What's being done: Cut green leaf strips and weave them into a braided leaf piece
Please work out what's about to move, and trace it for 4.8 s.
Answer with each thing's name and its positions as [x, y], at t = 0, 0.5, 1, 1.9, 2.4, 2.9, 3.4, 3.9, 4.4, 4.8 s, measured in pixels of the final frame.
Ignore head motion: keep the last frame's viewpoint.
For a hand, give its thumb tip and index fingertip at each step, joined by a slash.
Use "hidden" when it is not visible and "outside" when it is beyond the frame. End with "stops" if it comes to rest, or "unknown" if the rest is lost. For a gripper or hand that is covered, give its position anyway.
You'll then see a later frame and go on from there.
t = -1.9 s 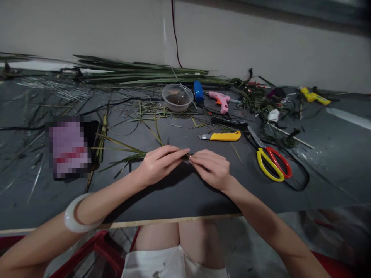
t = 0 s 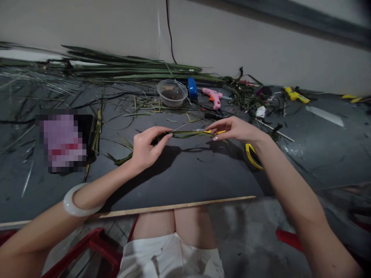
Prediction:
braided green leaf piece: [162, 137] [163, 137] [163, 138] [159, 143] [159, 142] [160, 146] [161, 147] [163, 148] [162, 148] [163, 152]
left hand: [171, 134]/[172, 133] [171, 134]/[171, 132] [171, 135]/[171, 134] [172, 138]/[173, 136] [170, 138]/[173, 136] [172, 139]/[175, 139] [175, 142]/[177, 142] [178, 144]/[178, 143] [177, 143]/[177, 142] [180, 148]/[182, 147]
right hand: [214, 141]/[205, 132] [213, 135]/[209, 131] [240, 120]/[206, 136] [197, 140]/[198, 140] [193, 139]/[195, 142] [194, 152]/[187, 154] [194, 152]/[192, 150] [190, 145]/[191, 140] [193, 141]/[197, 141] [188, 145]/[186, 147]

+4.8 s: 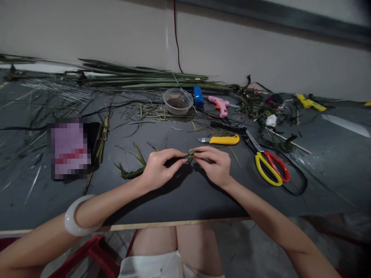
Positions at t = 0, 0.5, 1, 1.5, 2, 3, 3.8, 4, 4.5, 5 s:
right hand: [193, 157]/[191, 158] [190, 161]/[190, 148] [193, 160]/[197, 152] [197, 154]/[201, 148] [197, 152]/[203, 151] [186, 158]/[193, 150] [190, 158]/[192, 164] [188, 160]/[189, 166] [185, 161]/[187, 164] [186, 158]/[185, 162]

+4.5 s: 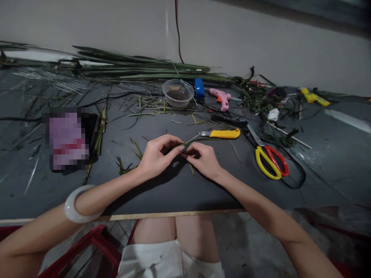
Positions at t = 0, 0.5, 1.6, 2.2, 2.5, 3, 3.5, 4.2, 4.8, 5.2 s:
left hand: [184, 147]/[182, 145] [185, 145]/[184, 145] [186, 144]/[184, 141] [188, 144]/[184, 143] [187, 149]/[185, 148] [188, 154]/[187, 151] [183, 148]/[182, 149] [183, 147]/[181, 148] stops
right hand: [184, 154]/[186, 157] [185, 151]/[185, 155] [184, 152]/[180, 152] [186, 150]/[182, 150] [188, 150]/[184, 151] [188, 149]/[186, 151] [194, 147]/[188, 144] [208, 134]/[207, 135] [210, 137]/[202, 135] [206, 139]/[201, 136]

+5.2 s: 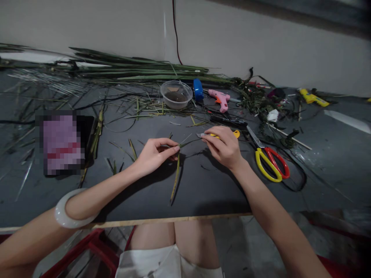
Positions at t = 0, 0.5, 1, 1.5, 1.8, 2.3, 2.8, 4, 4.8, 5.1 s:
left hand: [184, 149]/[179, 149] [183, 150]/[181, 150] [183, 148]/[179, 148] [184, 150]/[181, 150] [183, 152]/[182, 151] [183, 153]/[182, 153] [184, 155]/[184, 155] stops
right hand: [205, 141]/[200, 138] [203, 144]/[195, 144] [212, 140]/[203, 137] [191, 146]/[191, 145] [186, 154]/[185, 150] [193, 147]/[196, 142] [198, 148]/[197, 141] [199, 147]/[196, 146] [198, 146]/[192, 140] [196, 145]/[190, 141]

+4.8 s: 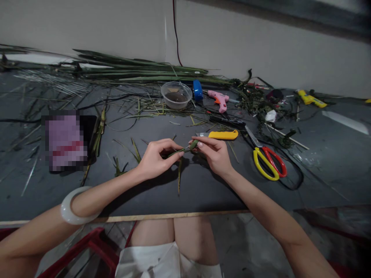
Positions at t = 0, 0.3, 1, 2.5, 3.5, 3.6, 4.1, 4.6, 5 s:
braided green leaf piece: [165, 154] [164, 155] [163, 154] [165, 161] [170, 154] [169, 154] [168, 152] [166, 150] [165, 147]
left hand: [184, 153]/[184, 153] [185, 153]/[184, 154] [184, 152]/[183, 153] [187, 161]/[188, 157] [185, 158]/[185, 162] [184, 157]/[184, 160] [181, 153]/[184, 153] [182, 152]/[182, 154] [180, 147]/[181, 148]
right hand: [196, 144]/[191, 139] [195, 143]/[189, 140] [185, 158]/[184, 141] [184, 159]/[180, 155] [193, 157]/[187, 159] [193, 156]/[187, 158] [189, 160]/[185, 163] [191, 160]/[186, 160] [201, 156]/[199, 158]

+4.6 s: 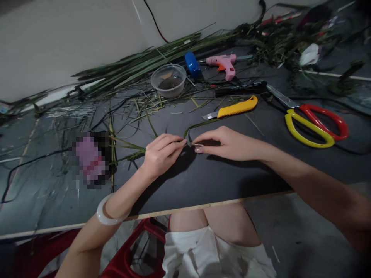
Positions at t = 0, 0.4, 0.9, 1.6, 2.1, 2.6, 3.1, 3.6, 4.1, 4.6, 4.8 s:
left hand: [185, 144]/[186, 146] [181, 140]/[182, 141] [187, 143]/[185, 141] [187, 143]/[186, 142] [184, 142]/[185, 141] [182, 140]/[183, 140] [183, 140]/[182, 140] [185, 141]/[184, 140] [184, 142]/[183, 142] [184, 139]/[182, 137] [181, 134]/[180, 129]
right hand: [197, 150]/[192, 151] [206, 144]/[206, 146] [191, 143]/[197, 142] [194, 139]/[194, 136] [195, 139]/[199, 134] [196, 135]/[199, 132] [195, 136]/[193, 129] [187, 143]/[187, 141] [192, 142]/[188, 148] [192, 141]/[189, 144] [198, 133]/[190, 140]

